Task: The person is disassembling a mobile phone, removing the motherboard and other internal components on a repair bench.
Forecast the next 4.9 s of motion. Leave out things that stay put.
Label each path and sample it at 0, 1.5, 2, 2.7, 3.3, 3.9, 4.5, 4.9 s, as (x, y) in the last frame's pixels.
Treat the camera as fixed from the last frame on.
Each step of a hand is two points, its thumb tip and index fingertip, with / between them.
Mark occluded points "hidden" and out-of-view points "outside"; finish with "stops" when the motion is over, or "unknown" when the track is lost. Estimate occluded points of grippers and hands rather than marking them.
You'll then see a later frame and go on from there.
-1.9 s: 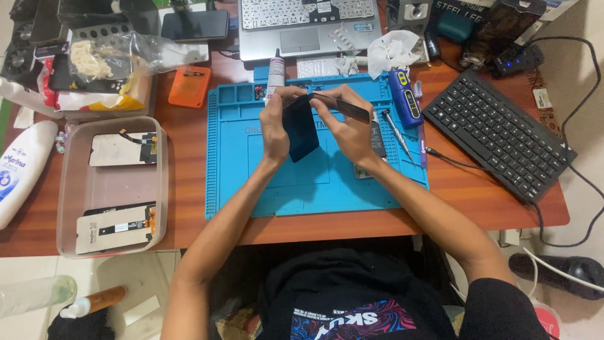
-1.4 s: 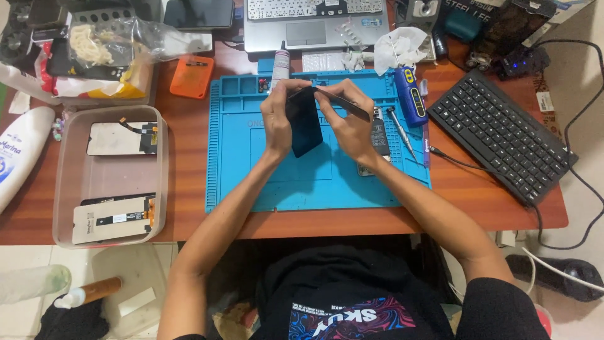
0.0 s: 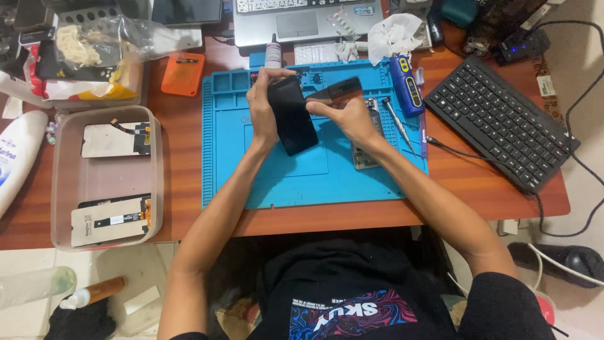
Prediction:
black phone display panel: (293, 116) (300, 120) (307, 115) (298, 117) (300, 112) (302, 123) (303, 133) (302, 140)
metal pry blade with dark handle: (335, 93) (336, 85) (347, 78) (337, 83) (341, 87) (346, 87) (345, 95) (342, 99)
left hand: (257, 70)/(294, 73) (271, 67)/(300, 80) (273, 72)/(323, 77) (263, 68)/(309, 87) (278, 69)/(319, 71) (290, 78)/(327, 90) (308, 84)/(333, 120) (321, 96)/(335, 131)
right hand: (307, 105)/(310, 103) (310, 98)/(313, 96) (319, 84)/(322, 83) (327, 82)/(328, 79) (326, 84)/(325, 81) (332, 88)/(333, 86) (328, 100)/(327, 96) (325, 106)/(321, 101)

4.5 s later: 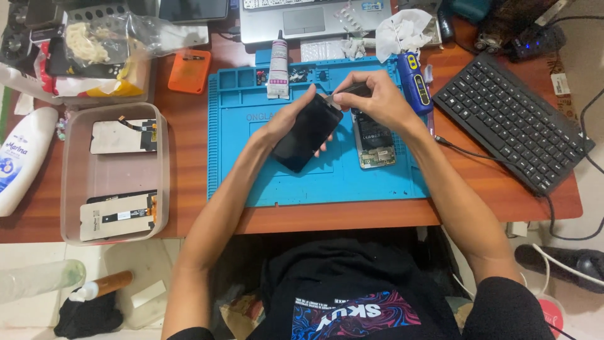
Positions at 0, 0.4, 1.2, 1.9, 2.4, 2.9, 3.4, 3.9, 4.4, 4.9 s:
left hand: (313, 82)/(339, 120) (327, 95)/(340, 130) (318, 92)/(338, 127) (311, 83)/(334, 129) (317, 92)/(332, 134) (321, 93)/(338, 129) (316, 93)/(341, 126) (320, 99)/(339, 133) (318, 98)/(333, 107) (316, 97)/(335, 117)

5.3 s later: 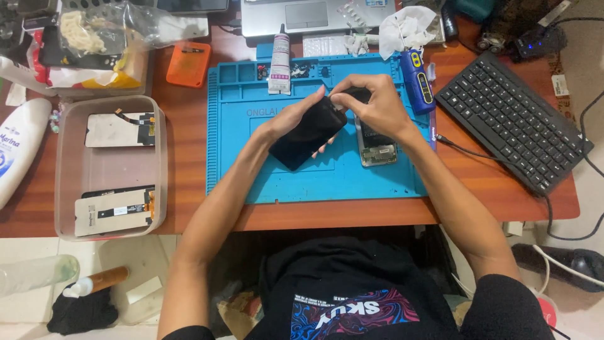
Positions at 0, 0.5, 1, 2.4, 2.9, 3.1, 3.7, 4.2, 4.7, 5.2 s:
black phone display panel: (308, 133) (311, 128) (310, 129) (304, 132) (321, 60) (314, 63) (309, 70) (301, 69) (278, 87) (268, 83)
metal pry blade with dark handle: (353, 96) (356, 89) (352, 89) (351, 92) (386, 54) (379, 60) (375, 72) (366, 79) (325, 112) (322, 112)
left hand: (325, 93)/(347, 117) (318, 81)/(344, 111) (318, 78)/(341, 127) (305, 79)/(341, 113) (264, 53)/(296, 42) (295, 65)/(297, 53) (291, 65)/(286, 54) (276, 54)/(274, 32) (239, 55)/(276, 43) (221, 58)/(260, 33)
right hand: (333, 96)/(327, 94) (337, 85)/(332, 84) (335, 84)/(334, 88) (332, 101)/(332, 90) (370, 54)/(376, 47) (363, 59)/(368, 55) (353, 68)/(358, 66) (347, 72)/(351, 71) (312, 113)/(310, 98) (312, 112)/(313, 122)

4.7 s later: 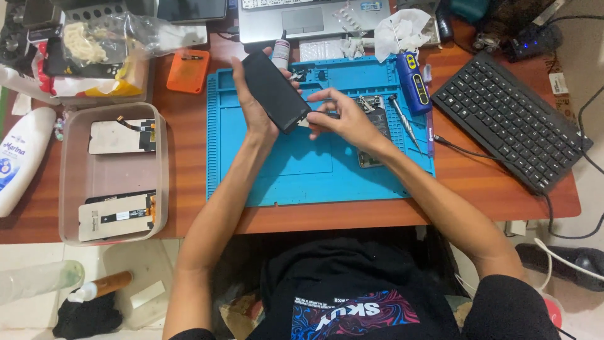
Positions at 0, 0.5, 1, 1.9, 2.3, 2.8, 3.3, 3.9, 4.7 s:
black phone display panel: (276, 92) (266, 88) (276, 92) (301, 118) (299, 123) (278, 107) stops
metal pry blade with dark handle: (323, 115) (320, 116) (317, 118) (329, 101) (331, 103) (322, 126) (325, 116) (313, 93) (313, 93)
left hand: (236, 62)/(272, 49) (219, 65)/(256, 40) (236, 59)/(281, 46) (286, 67)/(323, 80) (281, 65)/(317, 82) (247, 57)/(280, 64) (244, 57)/(280, 64) (223, 77)/(256, 65) (225, 82)/(263, 66)
right hand: (309, 116)/(308, 102) (309, 116)/(311, 125) (308, 117)/(311, 128) (319, 101)/(324, 114) (317, 104)/(324, 116) (309, 130)/(317, 140) (309, 115)/(312, 120) (289, 142)/(301, 96) (290, 139)/(300, 99)

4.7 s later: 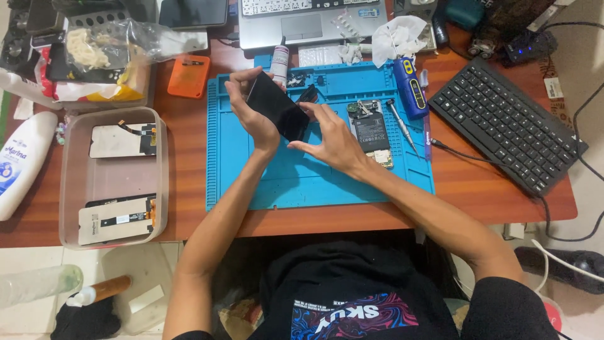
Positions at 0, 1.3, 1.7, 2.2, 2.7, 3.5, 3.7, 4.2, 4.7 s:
black phone display panel: (277, 108) (280, 110) (282, 111) (280, 107) (300, 77) (298, 78) (296, 78) (296, 81) (298, 75)
left hand: (226, 87)/(263, 71) (228, 96)/(263, 75) (229, 100)/(249, 73) (236, 86)/(253, 67) (302, 96)/(306, 61) (300, 106)/(297, 53) (296, 100)/(295, 53) (292, 94)/(299, 66) (295, 92)/(294, 54)
right hand: (289, 143)/(299, 103) (291, 146)/(304, 111) (291, 147)/(303, 114) (290, 146)/(304, 115) (304, 121)/(316, 94) (301, 122)/(312, 79) (303, 124)/(313, 87) (303, 126)/(316, 89) (304, 120)/(316, 86)

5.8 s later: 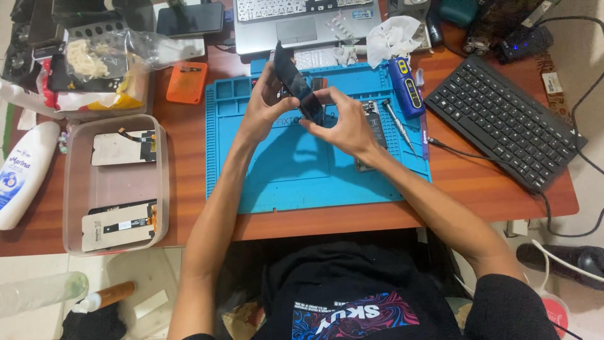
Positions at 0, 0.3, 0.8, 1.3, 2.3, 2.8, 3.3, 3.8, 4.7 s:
black phone display panel: (300, 82) (303, 83) (301, 80) (304, 81) (320, 59) (341, 48) (346, 63) (346, 68) (310, 93)
grey phone frame with black rim: (296, 89) (296, 89) (293, 87) (290, 96) (269, 79) (273, 82) (273, 79) (286, 100) (283, 115)
left hand: (300, 98)/(291, 57) (302, 98)/(293, 61) (296, 95)/(287, 58) (287, 96)/(290, 63) (255, 77)/(277, 52) (262, 76)/(286, 61) (254, 67)/(285, 63) (287, 90)/(288, 74) (279, 75)/(289, 77)
right hand: (301, 123)/(311, 98) (300, 122)/(313, 100) (307, 121)/(321, 103) (310, 120)/(325, 95) (326, 98)/(338, 83) (357, 78)/(333, 81) (334, 90)/(322, 80) (341, 101)/(334, 75) (330, 112)/(320, 107)

